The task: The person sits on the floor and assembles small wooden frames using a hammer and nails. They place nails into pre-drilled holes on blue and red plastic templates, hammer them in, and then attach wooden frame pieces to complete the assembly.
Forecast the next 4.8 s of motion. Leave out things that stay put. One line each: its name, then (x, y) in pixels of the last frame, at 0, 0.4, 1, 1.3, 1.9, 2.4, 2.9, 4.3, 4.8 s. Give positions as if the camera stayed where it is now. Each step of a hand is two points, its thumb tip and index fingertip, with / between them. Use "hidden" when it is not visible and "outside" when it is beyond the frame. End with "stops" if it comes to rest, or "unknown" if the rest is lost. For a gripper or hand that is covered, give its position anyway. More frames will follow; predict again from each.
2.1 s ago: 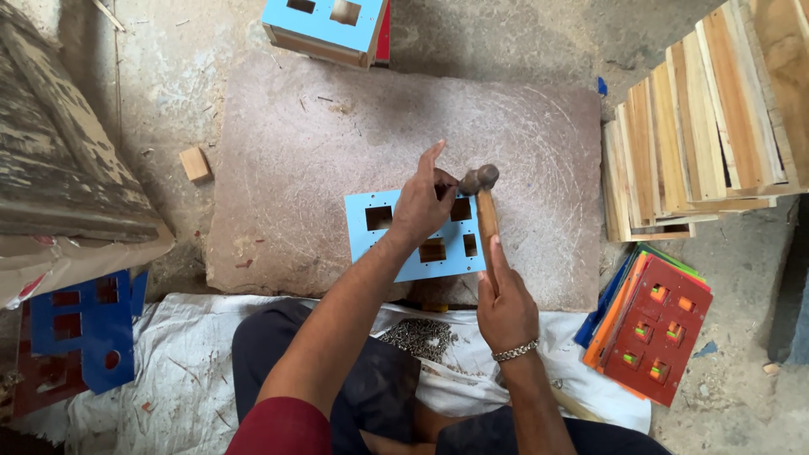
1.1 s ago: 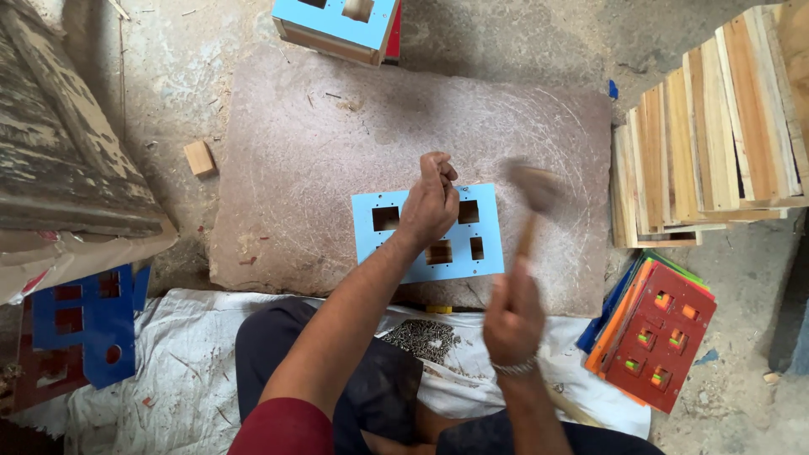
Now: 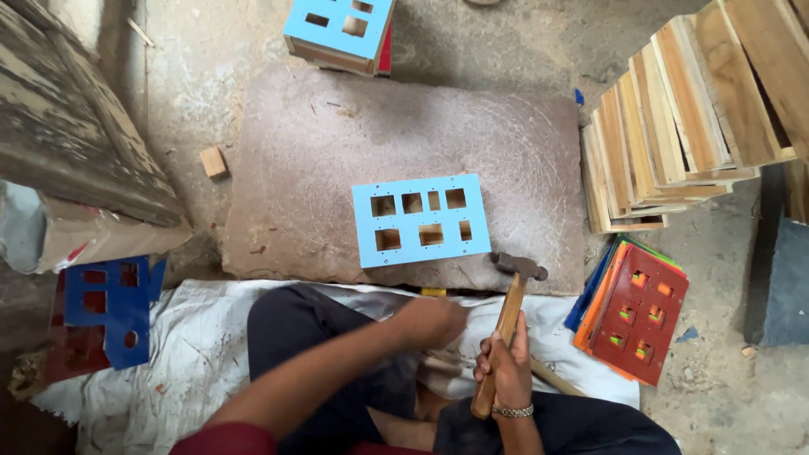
ball-peen hammer with wooden handle: (509, 316) (508, 315) (508, 313) (508, 307) (507, 299) (440, 246) (411, 203) (405, 196) (503, 276)
left hand: (461, 323)/(457, 318) (422, 336)/(422, 335) (434, 330)/(434, 326) (394, 225)/(395, 219) (376, 173)/(378, 172) (377, 176)/(377, 177) (375, 177)/(357, 152) (361, 177)/(349, 160) (367, 215)/(387, 206)
right hand: (497, 333)/(521, 310) (494, 334)/(521, 312) (494, 331)/(521, 308) (494, 327)/(519, 305) (483, 328)/(517, 304) (431, 295)/(447, 262) (413, 249)/(417, 210) (409, 239)/(411, 202) (485, 313)/(511, 281)

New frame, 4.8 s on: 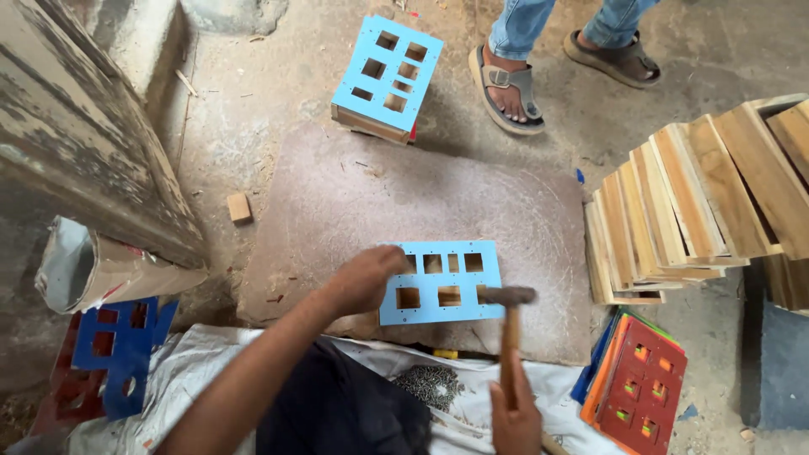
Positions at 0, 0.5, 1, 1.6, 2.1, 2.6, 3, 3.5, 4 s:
ball-peen hammer with wooden handle: (509, 344) (537, 370) (539, 363) (558, 356) (579, 365) (552, 371) (539, 373) (539, 366) (541, 378)
wooden box with light blue cut-out plate: (440, 282) (441, 294) (430, 100) (393, 45) (394, 58) stops
open wooden box frame: (794, 136) (794, 136) (794, 136) (794, 136) outside (735, 181) (411, 274) (415, 281) (429, 245)
left hand: (382, 274)/(402, 268) (394, 326)/(410, 322) (423, 187)/(426, 156) (484, 125)/(493, 81) outside (702, 239)/(738, 238) (428, 324)/(429, 307) (411, 252)/(408, 238) (431, 255)/(435, 241)
right hand: (491, 381)/(516, 349) (515, 384)/(543, 364) (513, 383)/(539, 365) (509, 379)/(531, 363) (516, 381)/(532, 363) (506, 384)/(526, 364) (508, 378)/(532, 360) (517, 367)/(510, 349) (509, 374)/(511, 373)

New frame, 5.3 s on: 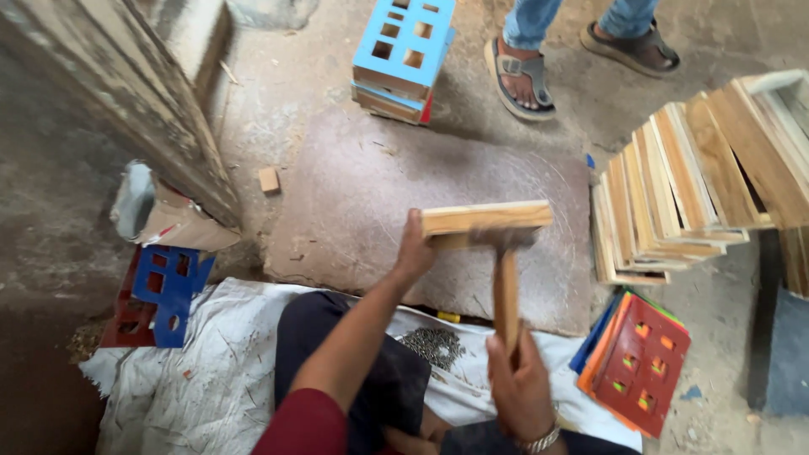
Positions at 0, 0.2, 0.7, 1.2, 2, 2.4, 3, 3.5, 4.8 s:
ball-peen hammer with wooden handle: (507, 291) (612, 298) (518, 312) (527, 351) (532, 334) stops
open wooden box frame: (485, 224) (500, 231) (503, 232) (445, 265) (444, 259) (431, 258) (443, 268) stops
red cut-out plate: (642, 363) (642, 363) (642, 363) (642, 363) (654, 365) (485, 271) (447, 263) (446, 254) (442, 254)
left hand: (434, 234)/(425, 215) (447, 240)/(436, 221) (448, 239)/(439, 222) (422, 260)/(408, 236) (410, 275)/(401, 250) (378, 244)/(383, 245) (387, 242)/(388, 238) (393, 217)/(395, 205) (394, 236)/(390, 237)
right hand: (496, 343)/(503, 334) (528, 310)/(550, 297) (492, 332)/(494, 328) (501, 353)/(505, 365) (610, 363)/(622, 366) (477, 323)/(486, 306) (471, 308)/(484, 278) (474, 303)/(480, 281) (460, 300)/(506, 273)

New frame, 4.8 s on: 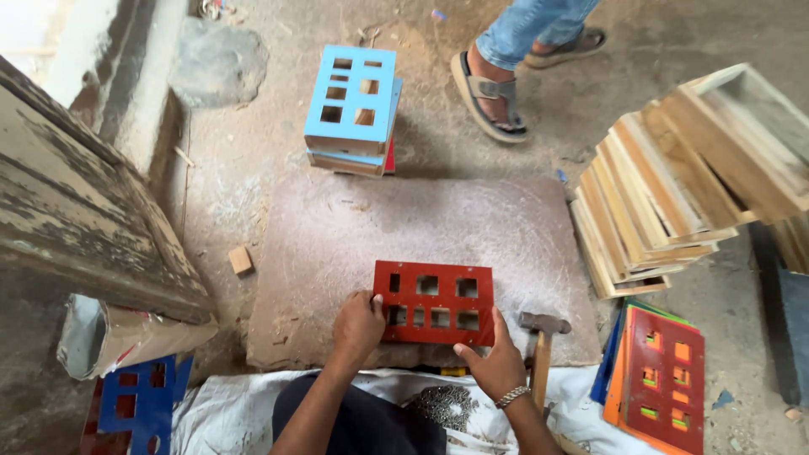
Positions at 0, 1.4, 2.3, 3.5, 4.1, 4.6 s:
ball-peen hammer with wooden handle: (541, 367) (552, 383) (546, 389) (535, 359) (518, 313) (514, 308)
left hand: (378, 295)/(376, 296) (466, 434)/(461, 428) (476, 281)/(476, 273) (480, 272)/(481, 264) (479, 278)/(467, 254) (477, 276)/(464, 253)
right hand: (459, 348)/(501, 308) (529, 428)/(540, 408) (538, 422)/(555, 409) (527, 401)/(552, 371) (512, 356)/(525, 321) (513, 355)/(524, 320)

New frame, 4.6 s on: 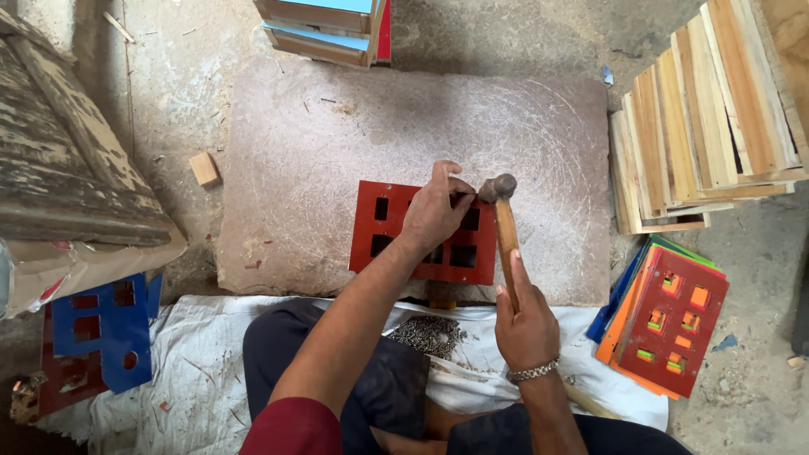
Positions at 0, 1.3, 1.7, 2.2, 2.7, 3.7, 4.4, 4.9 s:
ball-peen hammer with wooden handle: (508, 238) (557, 252) (535, 290) (537, 320) (528, 329) (493, 321) (539, 309) (514, 289)
open wooden box frame: (423, 238) (426, 240) (427, 235) (424, 244) (424, 244) (429, 232) (440, 233) (439, 225)
red cut-out plate: (423, 233) (426, 235) (428, 229) (425, 237) (425, 237) (429, 226) (440, 226) (439, 218)
left hand: (470, 196)/(457, 169) (454, 192)/(445, 179) (459, 189)/(452, 175) (463, 355)/(471, 334) (439, 362)/(438, 361) (352, 219)/(356, 208) (386, 178)/(386, 179) (386, 180)/(387, 168)
right hand: (500, 288)/(518, 251) (515, 277)/(545, 260) (510, 327)/(544, 298) (519, 333)/(542, 309) (509, 344)/(534, 316) (371, 278)/(369, 254) (525, 328)/(519, 317) (493, 329)/(511, 306)

